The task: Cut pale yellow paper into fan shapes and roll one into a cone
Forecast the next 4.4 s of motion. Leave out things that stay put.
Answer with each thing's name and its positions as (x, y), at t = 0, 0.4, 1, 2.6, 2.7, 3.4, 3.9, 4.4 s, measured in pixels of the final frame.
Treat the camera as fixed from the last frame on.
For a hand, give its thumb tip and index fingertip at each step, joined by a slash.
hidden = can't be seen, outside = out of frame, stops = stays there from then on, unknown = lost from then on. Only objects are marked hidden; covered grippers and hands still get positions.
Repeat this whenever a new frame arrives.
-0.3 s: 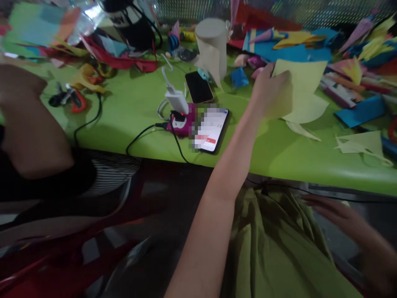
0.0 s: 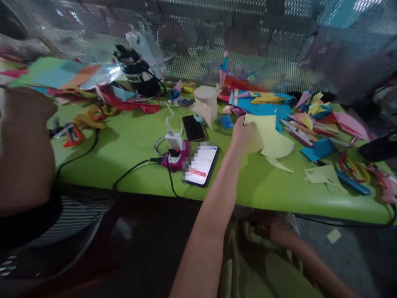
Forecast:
pale yellow paper fan: (259, 132) (251, 131) (245, 126) (245, 127) (245, 127) (241, 128) (243, 133) (243, 133)
pale yellow paper fan: (279, 146) (279, 146) (279, 146) (279, 146) (279, 146) (274, 173) (276, 177) (273, 173)
thin pale yellow paper strip: (278, 164) (278, 164) (269, 163) hidden hidden hidden hidden hidden
left hand: (254, 125)/(254, 119) (246, 126)/(238, 110) (268, 136)/(272, 122) (269, 147)/(269, 133) (270, 147)/(269, 134) (273, 145)/(269, 133) (275, 186)/(277, 174) (284, 191)/(273, 171)
right hand: (254, 235)/(247, 229) (308, 180)/(299, 175) (279, 192)/(271, 171) unknown

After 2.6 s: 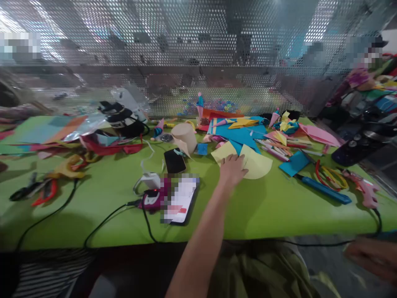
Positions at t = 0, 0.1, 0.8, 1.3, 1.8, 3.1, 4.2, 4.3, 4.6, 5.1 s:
pale yellow paper fan: (257, 164) (257, 164) (257, 195) (259, 199) (254, 196) (261, 193) stops
pink pen: hidden hidden hidden hidden hidden (291, 186) (277, 169) stops
left hand: (247, 169)/(245, 155) (248, 170)/(247, 156) (249, 168)/(245, 157) (256, 211)/(258, 197) (265, 215)/(254, 195) (274, 199)/(267, 199) (257, 193)/(255, 194) stops

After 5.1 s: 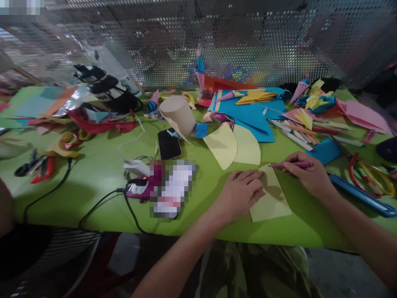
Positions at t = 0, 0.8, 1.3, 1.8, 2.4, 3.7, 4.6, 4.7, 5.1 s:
pink pen: (292, 165) (295, 171) (298, 176) (301, 182) (304, 190) (289, 165) (291, 171) (292, 174) (298, 187)
right hand: (283, 162)/(284, 165) (286, 169)/(288, 172) (288, 174)/(292, 179) (289, 180)/(294, 183) (295, 189)/(297, 193) (280, 163)/(282, 165) (282, 169)/(285, 173) (283, 172)/(286, 175) (288, 184)/(292, 189)

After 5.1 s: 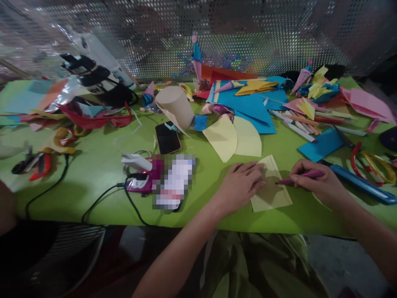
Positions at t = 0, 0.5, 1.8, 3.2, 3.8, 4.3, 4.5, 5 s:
pink pen: (300, 177) (310, 197) (286, 158) (303, 196) (300, 174) (283, 160) (283, 160) (287, 173)
right hand: (289, 175)/(294, 180) (297, 194)/(303, 201) (276, 156)/(279, 159) (290, 192)/(295, 199) (289, 171)/(290, 174) (274, 158)/(276, 161) (273, 158)/(276, 162) (278, 171)/(282, 176)

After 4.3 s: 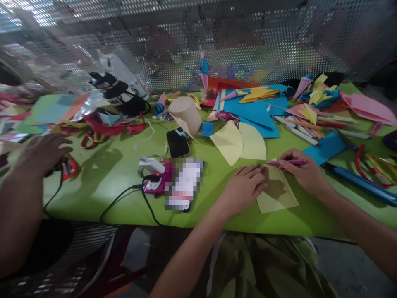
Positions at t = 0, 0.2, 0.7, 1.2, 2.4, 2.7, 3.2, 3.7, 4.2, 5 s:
pink pen: (288, 162) (287, 162) (292, 174) (305, 202) (285, 165) (288, 173) (298, 197) (297, 184) (281, 167) (289, 186)
left hand: (268, 186)/(265, 185) (267, 185)/(265, 185) (266, 184)/(266, 183) (266, 184)/(265, 185) (264, 183)/(263, 183) (264, 183)/(264, 182) (263, 182)/(266, 179) (263, 182)/(265, 180) (260, 189)/(259, 187) (259, 188)/(261, 184)
right hand: (278, 160)/(280, 163) (278, 160)/(280, 164) (283, 172)/(287, 178) (293, 198)/(298, 205) (275, 163)/(278, 167) (280, 170)/(283, 175) (287, 196)/(291, 200) (286, 182)/(288, 185) (272, 164)/(276, 168) (279, 186)/(284, 190)

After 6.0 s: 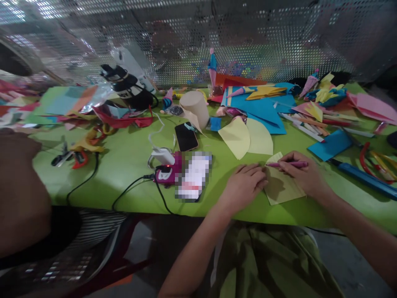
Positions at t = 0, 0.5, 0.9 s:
pink pen: (288, 165) (288, 166) (293, 182)
right hand: (278, 161)/(280, 164) (280, 164)/(283, 168) (284, 180)/(289, 184)

